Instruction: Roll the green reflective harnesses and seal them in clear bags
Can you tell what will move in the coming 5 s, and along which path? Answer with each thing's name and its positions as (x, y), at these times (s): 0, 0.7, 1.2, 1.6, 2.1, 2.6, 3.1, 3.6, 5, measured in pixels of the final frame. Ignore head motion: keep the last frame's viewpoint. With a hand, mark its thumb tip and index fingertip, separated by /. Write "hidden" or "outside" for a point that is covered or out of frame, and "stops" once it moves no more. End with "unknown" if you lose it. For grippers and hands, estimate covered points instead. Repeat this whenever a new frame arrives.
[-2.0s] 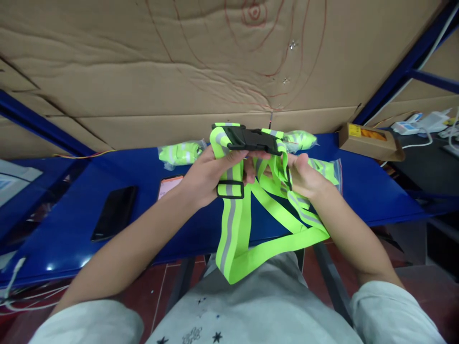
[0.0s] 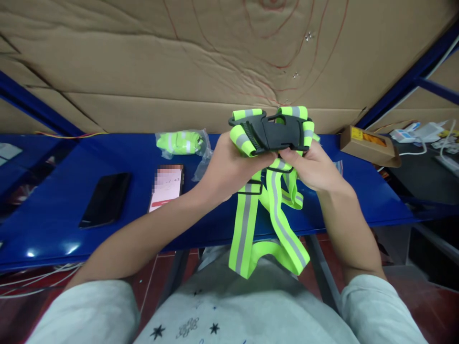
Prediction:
green reflective harness: (270, 172) (262, 176) (258, 176) (261, 173) (266, 166) (248, 167) (250, 150) (247, 146) (254, 133)
left hand: (280, 154)/(276, 136) (279, 156)/(270, 134) (278, 142)/(267, 135) (287, 150)/(282, 143) (282, 152)/(277, 141) (245, 89)/(263, 112) (267, 130)/(271, 132) (239, 80)/(265, 116) (254, 123)/(267, 130)
right hand: (277, 150)/(266, 153) (274, 139)/(267, 121) (260, 142)/(245, 110) (254, 126)/(234, 104) (255, 132)/(255, 113) (250, 141)/(226, 126) (245, 120)/(257, 106) (261, 131)/(236, 114) (263, 120)/(235, 110)

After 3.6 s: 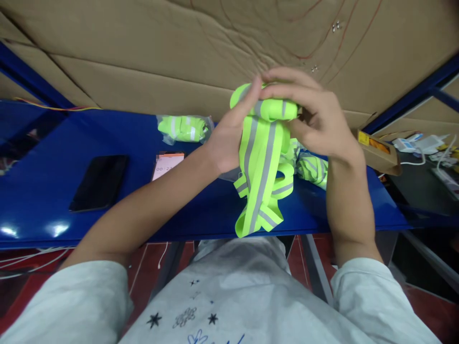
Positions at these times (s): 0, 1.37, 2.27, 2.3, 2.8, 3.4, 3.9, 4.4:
green reflective harness: (263, 139) (273, 126) (225, 81) (224, 80) (216, 87) (264, 119) (263, 121) (260, 129)
left hand: (268, 62)/(285, 108) (272, 114)/(285, 124) (183, 39)/(246, 23) (182, 38)/(244, 16) (179, 45)/(243, 45) (266, 132)/(264, 115) (276, 137)/(276, 137) (280, 108)/(281, 117)
right hand: (280, 125)/(257, 102) (288, 112)/(260, 96) (235, 118)/(238, 133) (235, 116)/(239, 135) (250, 152)/(245, 146) (274, 125)/(263, 86) (279, 105)/(259, 88) (280, 120)/(252, 103)

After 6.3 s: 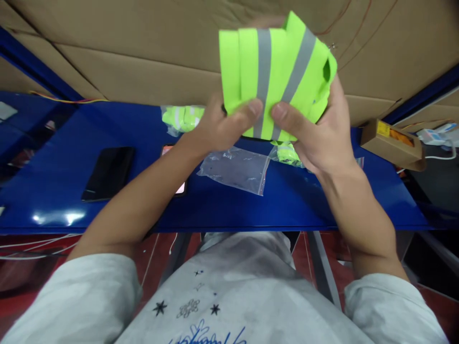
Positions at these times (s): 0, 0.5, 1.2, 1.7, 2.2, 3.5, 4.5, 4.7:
green reflective harness: (274, 78) (322, 160) (302, 178) (294, 175) (293, 162) (282, 183) (249, 162) (251, 161)
clear zip bag: (237, 169) (242, 164) (246, 168) (244, 171) (243, 171) (251, 169) (258, 174) (261, 173)
left hand: (274, 101)/(284, 66) (256, 191)/(272, 149) (268, 197)/(287, 149) (274, 198)/(289, 148) (277, 187)/(283, 135) (262, 174)/(283, 160) (280, 180)/(287, 178) (284, 183)/(294, 181)
right hand: (271, 107)/(282, 56) (324, 158)/(327, 146) (298, 184)/(311, 167) (289, 181)/(299, 156) (285, 164)/(298, 150) (283, 194)/(278, 193) (274, 192)/(261, 196) unknown

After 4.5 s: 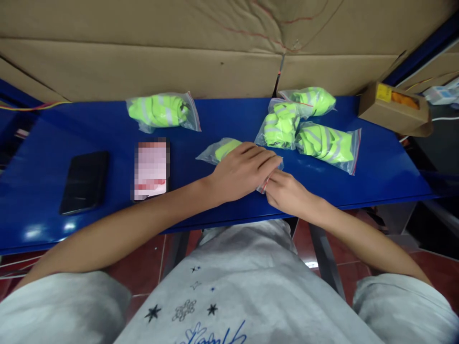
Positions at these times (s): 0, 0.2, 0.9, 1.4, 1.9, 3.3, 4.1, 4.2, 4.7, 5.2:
green reflective harness: (231, 150) (232, 148) (238, 174) (238, 172) (234, 174) (225, 179) (231, 186) (232, 188) (234, 192) (235, 193)
clear zip bag: (240, 162) (241, 162) (237, 167) (237, 165) (233, 165) (227, 169) (231, 176) (232, 178) (234, 182) (235, 185)
left hand: (267, 166)/(276, 162) (270, 168)/(283, 165) (231, 139)/(245, 143) (217, 128)/(225, 134) (226, 147)/(227, 123) (218, 126)/(227, 147) (228, 136)/(239, 148) (231, 138)/(240, 149) (236, 145)/(245, 153) (233, 147)/(230, 153)

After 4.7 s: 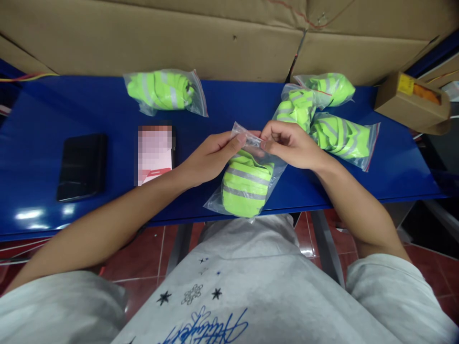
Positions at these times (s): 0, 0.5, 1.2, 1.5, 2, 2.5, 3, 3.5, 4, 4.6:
green reflective harness: (247, 184) (246, 186) (247, 193) (251, 192) (243, 137) (246, 120) (247, 115) stops
clear zip bag: (247, 175) (248, 177) (247, 186) (251, 185) (249, 132) (250, 120) (252, 111) stops
bagged green harness: (165, 91) (165, 91) (165, 91) (165, 91) (167, 89) (208, 104) (241, 138) (242, 154) (243, 165) (242, 166)
left hand: (254, 134)/(258, 143) (248, 136)/(243, 143) (255, 149)/(249, 151) (254, 142)/(251, 152) (201, 112)/(195, 69) (204, 83)/(211, 74) (230, 114)/(229, 108) (224, 114)/(232, 120) (232, 124)/(238, 130) (248, 154)/(248, 135)
right hand: (258, 147)/(267, 149) (253, 152)/(263, 151) (249, 154)/(255, 153) (250, 150)/(256, 152) (276, 104)/(276, 109) (264, 124)/(271, 89) (269, 132)/(272, 131) (271, 130)/(282, 135) (265, 136)/(267, 133) (264, 131)/(269, 133)

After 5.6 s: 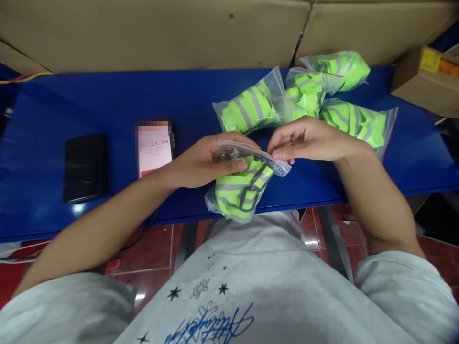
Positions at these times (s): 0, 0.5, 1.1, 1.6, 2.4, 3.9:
bagged green harness: (242, 182) (242, 192) (241, 192) (241, 190) (236, 201) (236, 202)
left hand: (255, 169)/(264, 155) (254, 185)/(266, 167) (255, 182)/(267, 158) (253, 185)/(264, 146) (252, 193)/(268, 144) (255, 185)/(261, 142)
right hand: (271, 160)/(271, 161) (268, 175)/(275, 179) (271, 178)/(269, 174) (263, 163)/(267, 163) (266, 173)/(266, 174) (255, 163)/(256, 167)

